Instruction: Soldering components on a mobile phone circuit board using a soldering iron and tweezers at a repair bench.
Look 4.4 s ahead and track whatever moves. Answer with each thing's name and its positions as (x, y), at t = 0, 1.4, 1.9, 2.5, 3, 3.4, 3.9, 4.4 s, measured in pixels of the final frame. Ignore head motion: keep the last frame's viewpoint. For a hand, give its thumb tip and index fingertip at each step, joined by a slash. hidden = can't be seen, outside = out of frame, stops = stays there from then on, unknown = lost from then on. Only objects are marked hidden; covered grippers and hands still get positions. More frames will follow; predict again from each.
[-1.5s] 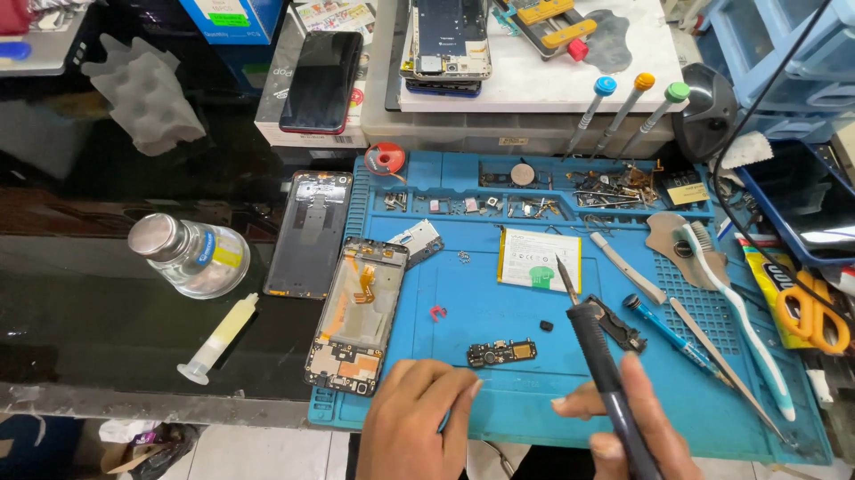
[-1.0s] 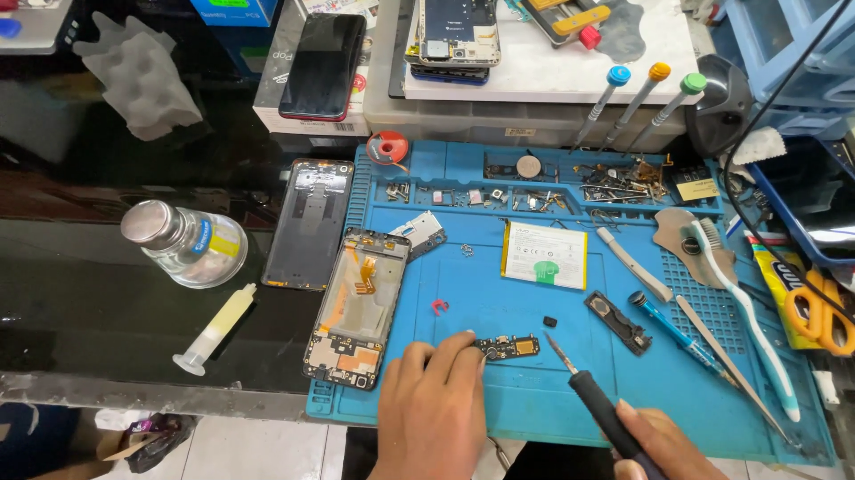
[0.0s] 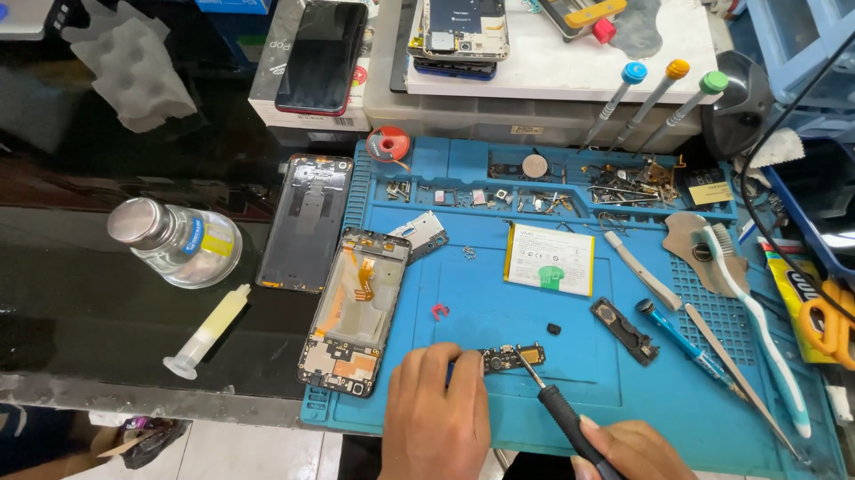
dark-handled soldering iron: (574, 429) (598, 446) (600, 446) (593, 447) stops
blue solder wire spool: hidden (458, 414) (436, 411) (458, 421) (461, 416) stops
left hand: (475, 363)/(476, 365) (472, 389)/(467, 368) (472, 424)/(456, 380) (508, 442)/(479, 388) (506, 429)/(478, 382) stops
right hand: (580, 463)/(581, 411) (593, 454)/(596, 422) (595, 451)/(599, 418) (587, 450)/(593, 420) stops

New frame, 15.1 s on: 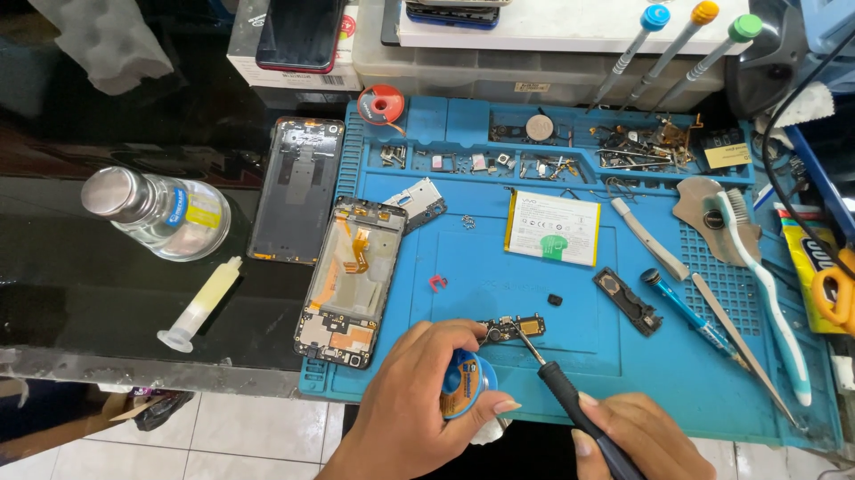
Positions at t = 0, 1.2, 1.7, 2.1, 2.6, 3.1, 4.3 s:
dark-handled soldering iron: (581, 412) (573, 414) (574, 414) (579, 416) (574, 414) (572, 413) (561, 418)
right hand: (580, 422)/(584, 394) (570, 422)/(573, 396) (570, 422)/(573, 396) (575, 425)/(576, 396) (570, 423)/(571, 397) (567, 425)/(571, 397) (554, 432)/(564, 396)

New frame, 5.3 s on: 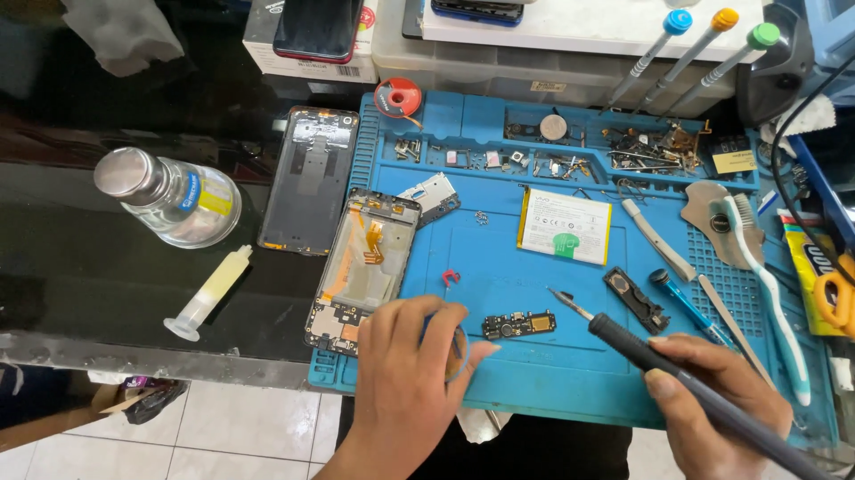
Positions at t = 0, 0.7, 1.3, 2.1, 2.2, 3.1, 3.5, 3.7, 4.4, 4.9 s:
dark-handled soldering iron: (664, 369) (684, 401) (707, 407) (720, 415) (717, 415) (672, 420) (693, 398) (697, 399) (698, 373) (691, 372)
blue solder wire spool: (452, 349) (440, 333) (448, 349) stops
small black phone circuit board: (518, 325) (527, 344) (554, 348) (554, 319) (543, 306) (535, 354) stops
left hand: (499, 357)/(462, 319) (467, 347)/(491, 323) (492, 360)/(518, 335) (549, 351)/(590, 290) (553, 361)/(573, 284) (531, 395)/(537, 304) (532, 410)/(540, 319) (536, 403)/(535, 321) (529, 403)/(532, 320) (527, 404)/(532, 319)
right hand: (655, 374)/(660, 346) (681, 403)/(695, 385) (699, 414)/(715, 395) (712, 427)/(731, 400) (709, 425)/(726, 398) (664, 426)/(668, 394) (684, 396)/(675, 373) (673, 392)/(662, 369) (658, 365)/(644, 349) (660, 366)/(646, 349)

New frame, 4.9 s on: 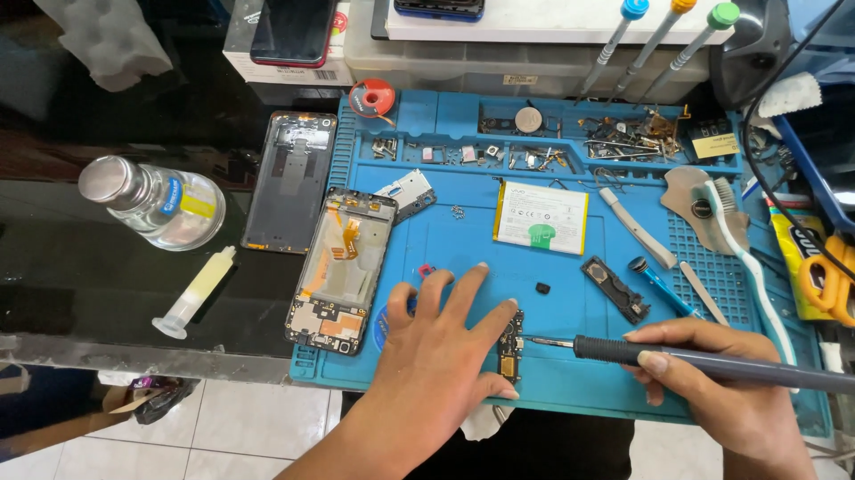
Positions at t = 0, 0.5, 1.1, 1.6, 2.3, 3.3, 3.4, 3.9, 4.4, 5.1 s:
small black phone circuit board: (510, 347) (510, 346) (511, 347) (507, 327) (500, 325) stops
left hand: (508, 396)/(510, 310) (508, 397)/(511, 311) (508, 397)/(511, 310) (508, 369)/(504, 287) (486, 361)/(509, 294) stops
right hand: (642, 355)/(630, 338) (641, 356)/(630, 341) (641, 356)/(629, 341) (657, 352)/(640, 331) (630, 365)/(624, 337) stops

